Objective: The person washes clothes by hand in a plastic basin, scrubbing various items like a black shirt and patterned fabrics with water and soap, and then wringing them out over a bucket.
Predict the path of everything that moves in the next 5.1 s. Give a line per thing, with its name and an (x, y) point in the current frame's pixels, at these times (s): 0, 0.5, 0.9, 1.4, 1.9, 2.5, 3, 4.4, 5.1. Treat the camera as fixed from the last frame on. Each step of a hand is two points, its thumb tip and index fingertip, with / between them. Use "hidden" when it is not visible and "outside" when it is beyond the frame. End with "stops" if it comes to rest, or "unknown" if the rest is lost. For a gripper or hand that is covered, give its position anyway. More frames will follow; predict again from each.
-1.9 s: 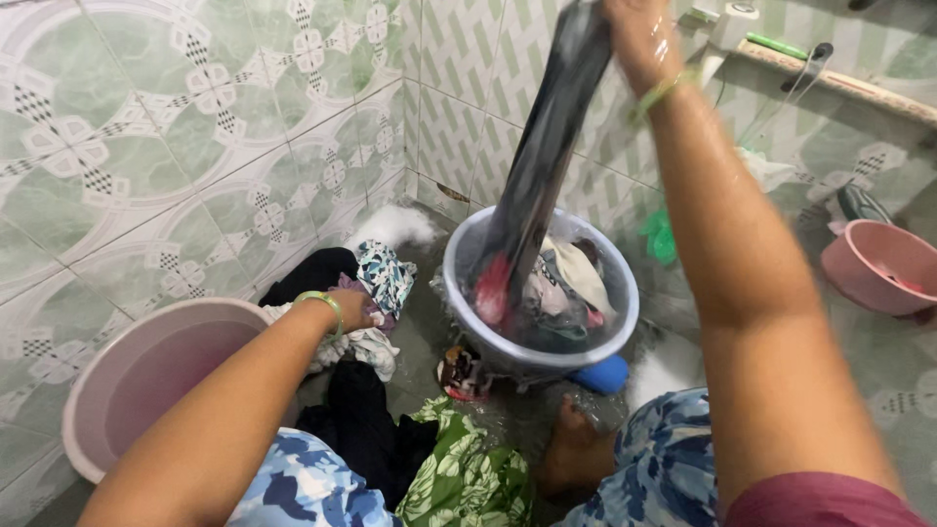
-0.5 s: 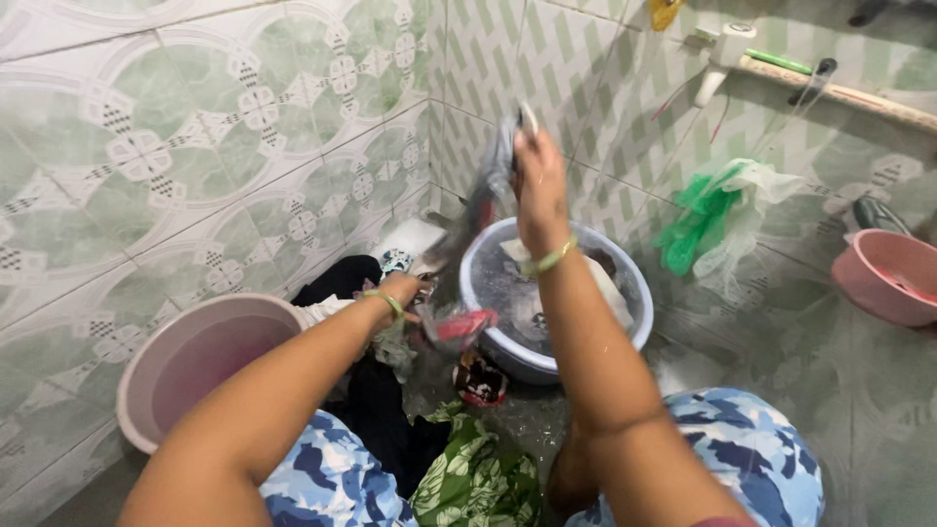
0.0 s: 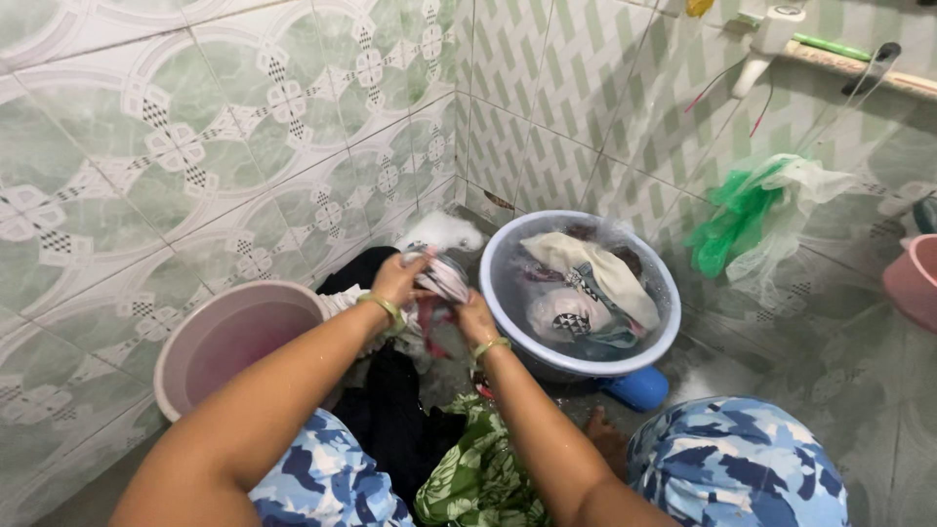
grey garment with red trim: (439, 281) (415, 302) (448, 312) (431, 317) (255, 288) hidden hidden (259, 386) (259, 386)
grey garment with red trim and checked band: (564, 315) (564, 315) (564, 315) (564, 315) (553, 311) (549, 295) (618, 113) (557, 227) (540, 323)
left hand: (441, 266)/(433, 263) (424, 280)/(413, 275) (456, 321)/(449, 309) (434, 300)/(447, 309) (294, 321)/(286, 300) (374, 317)/(365, 298) (413, 324)/(403, 307) (494, 242)/(490, 237) (534, 339)/(528, 339)
right hand: (449, 297)/(445, 291) (438, 318)/(420, 306) (448, 306)/(452, 306) (434, 302)/(444, 302) (575, 304)/(599, 302) (539, 318)/(540, 309) (644, 42)/(662, 24) (613, 143)/(611, 123) (535, 356)/(531, 335)

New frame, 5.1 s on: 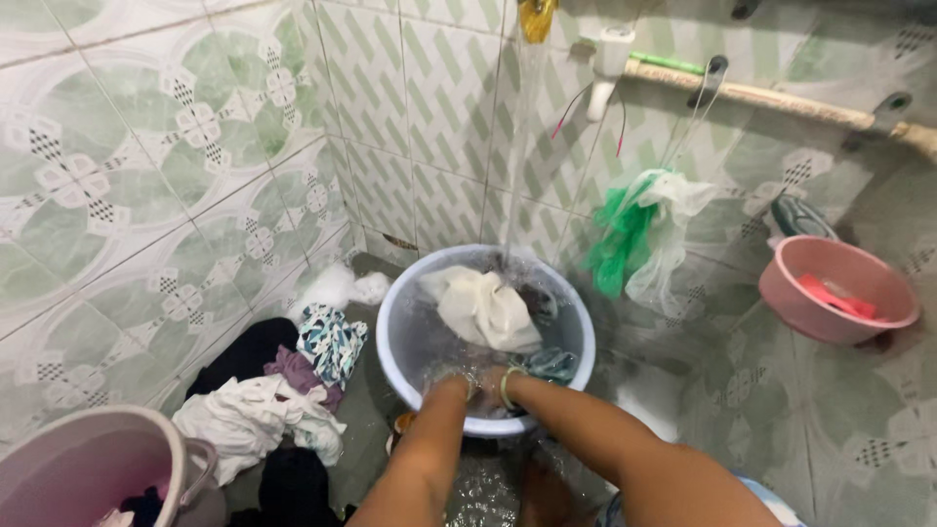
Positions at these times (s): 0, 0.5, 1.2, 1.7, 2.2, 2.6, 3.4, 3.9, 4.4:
grey garment with red trim and checked band: (476, 369) (412, 313) (417, 381) (411, 382) (404, 398) (61, 449) outside stops
grey, navy and pink garment: hidden hidden (496, 399) (496, 399) (496, 399) (463, 372) (480, 323) (463, 355) (446, 324)
left hand: (472, 390)/(467, 388) (370, 254)/(368, 251) (415, 409)/(407, 373) (405, 386)/(403, 385) (408, 366)/(417, 379) (163, 407)/(136, 406) (432, 312)/(427, 300) (470, 384)/(460, 374) (457, 270)/(449, 262)
right hand: (477, 406)/(470, 382) (434, 358)/(435, 347) (452, 347)/(431, 359) (433, 344)/(417, 353) (413, 346)/(412, 379) (457, 368)/(471, 355) (513, 273)/(507, 260) (454, 373)/(457, 369) (439, 354)/(457, 332)

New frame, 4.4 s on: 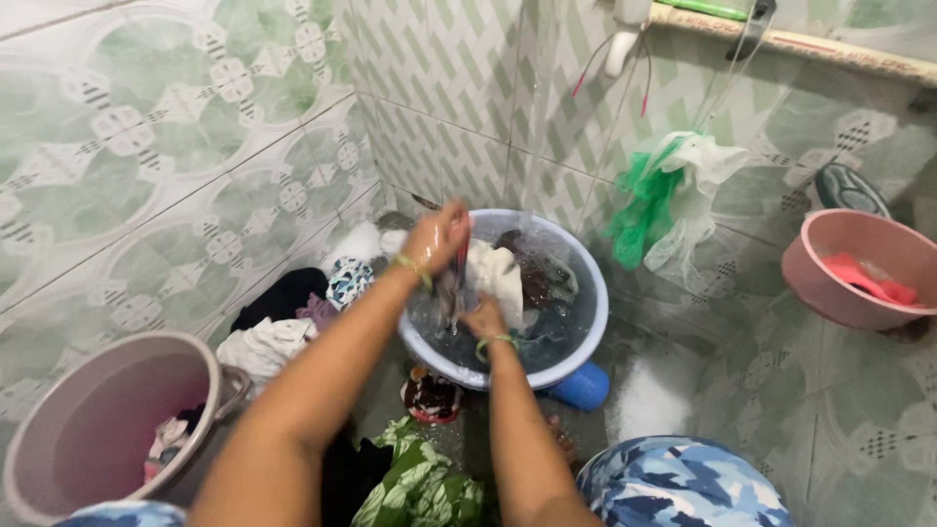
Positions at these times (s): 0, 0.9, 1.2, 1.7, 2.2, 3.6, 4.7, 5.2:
grey, navy and pink garment: (454, 278) (463, 295) (463, 314) (444, 229) (467, 326) (385, 327) (375, 350) (348, 343)
left hand: (467, 226)/(461, 219) (478, 339)/(467, 339) (474, 276)/(469, 266) (407, 80)/(399, 73) (481, 338)/(478, 333) (387, 324)/(393, 317) (382, 315)/(393, 327) (355, 316)/(351, 310)
right hand: (454, 311)/(474, 293) (473, 337)/(482, 328) (463, 325)/(463, 319) (537, 262)/(544, 256) (483, 334)/(487, 307) (435, 291)/(424, 265) (385, 316)/(382, 340) (343, 346)/(351, 328)

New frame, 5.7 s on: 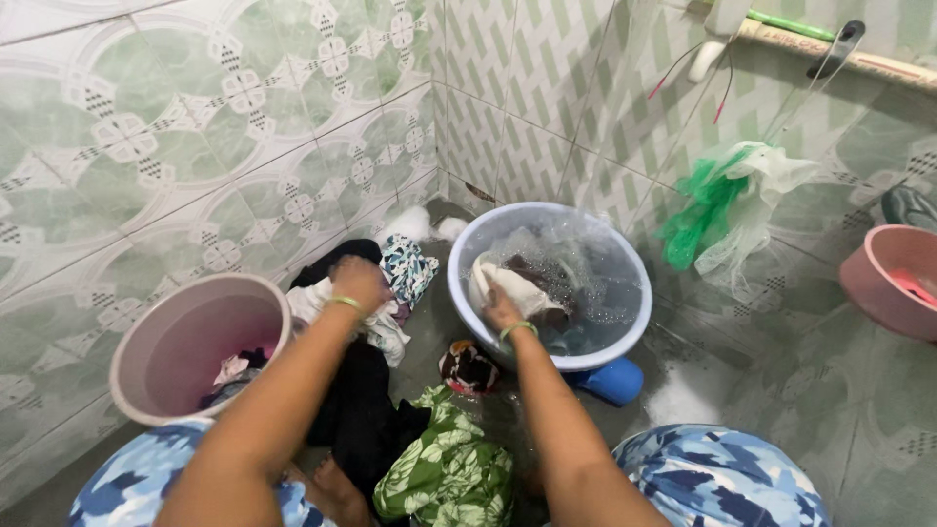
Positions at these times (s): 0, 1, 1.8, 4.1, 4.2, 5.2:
cream cloth: (509, 288) (531, 219) (512, 301) (400, 290) (309, 256) (215, 372)
dark brown garment: (539, 285) hidden hidden hidden hidden (557, 257)
left hand: (387, 293)/(376, 270) (510, 168)/(509, 154) (510, 307)/(511, 303) (384, 259)/(383, 269) (318, 260)/(315, 256) (525, 292)/(527, 273)
right hand: (482, 304)/(488, 295) (574, 183)/(577, 171) (509, 331)/(513, 311) (447, 275)/(445, 271) (464, 282)/(478, 272) (571, 181)/(565, 165)

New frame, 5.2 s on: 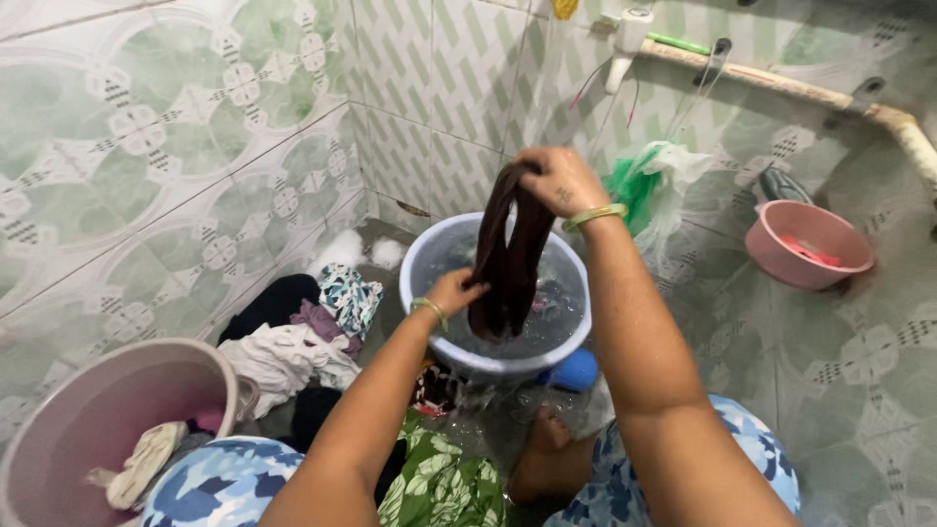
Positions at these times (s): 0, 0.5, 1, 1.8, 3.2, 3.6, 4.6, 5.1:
dark brown garment: (512, 256) (482, 294) (478, 308) (471, 278) (464, 300) (475, 286) (514, 335) (460, 318)
left hand: (488, 295)/(485, 276) (462, 301)/(459, 280) (477, 342)/(472, 325) (460, 255)/(458, 242) (468, 348)/(469, 336) (472, 282)/(460, 260) (491, 322)/(484, 286) (425, 300)/(440, 303)
right hand: (525, 183)/(517, 169) (507, 307)/(504, 295) (476, 348)/(463, 325) (493, 338)/(489, 334) (484, 330)/(484, 338) (465, 281)/(466, 279) (489, 274)/(459, 287) (432, 311)/(443, 304)

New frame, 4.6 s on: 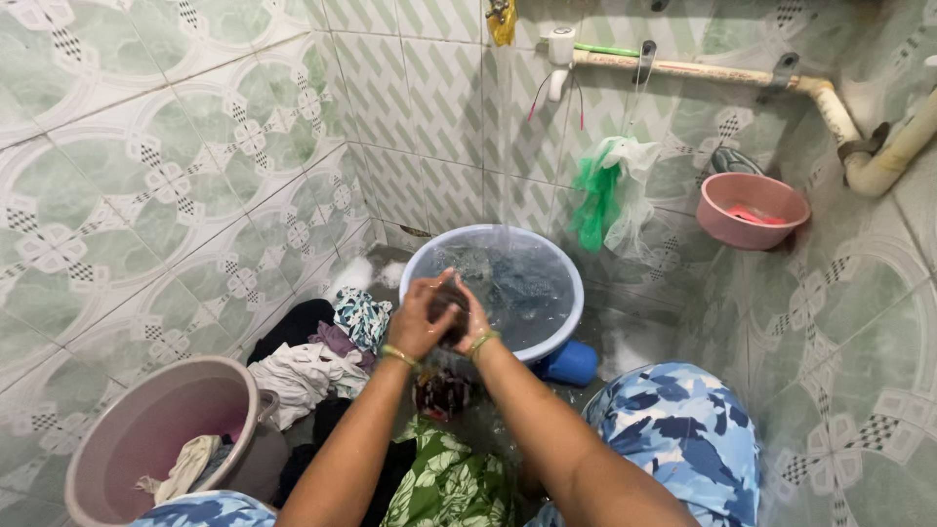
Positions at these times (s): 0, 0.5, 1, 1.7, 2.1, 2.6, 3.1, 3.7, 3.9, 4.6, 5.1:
dark brown garment: (448, 310) (421, 310) (400, 317) (166, 458) (166, 458) hidden hidden hidden hidden hidden hidden
grey-green garment: (480, 272) (480, 272) (480, 272) (450, 274) (458, 314) (471, 196) (444, 300) (443, 310) (456, 326) (451, 318) (462, 319)
dark teal garment: (527, 281) (527, 281) (527, 281) (527, 281) (527, 281) (527, 281) (527, 281) (482, 294) (478, 238) (459, 296) (481, 262)
left hand: (460, 316)/(452, 285) (414, 309)/(429, 311) (389, 290)/(401, 300) (331, 347)/(319, 339) (444, 339)/(441, 311) (467, 273)/(450, 261) (436, 330)/(438, 327) (452, 322)/(447, 330) (472, 330)/(453, 339) (444, 344)/(447, 339) (451, 334)/(450, 333)
right hand: (461, 276)/(436, 291) (408, 312)/(417, 305) (411, 301)/(427, 294) (449, 315)/(457, 283) (460, 326)/(459, 317) (485, 148)/(479, 146) (471, 315)/(474, 308) (471, 268)/(481, 272) (486, 188)/(499, 191) (463, 315)/(463, 304) (479, 237)/(487, 234)

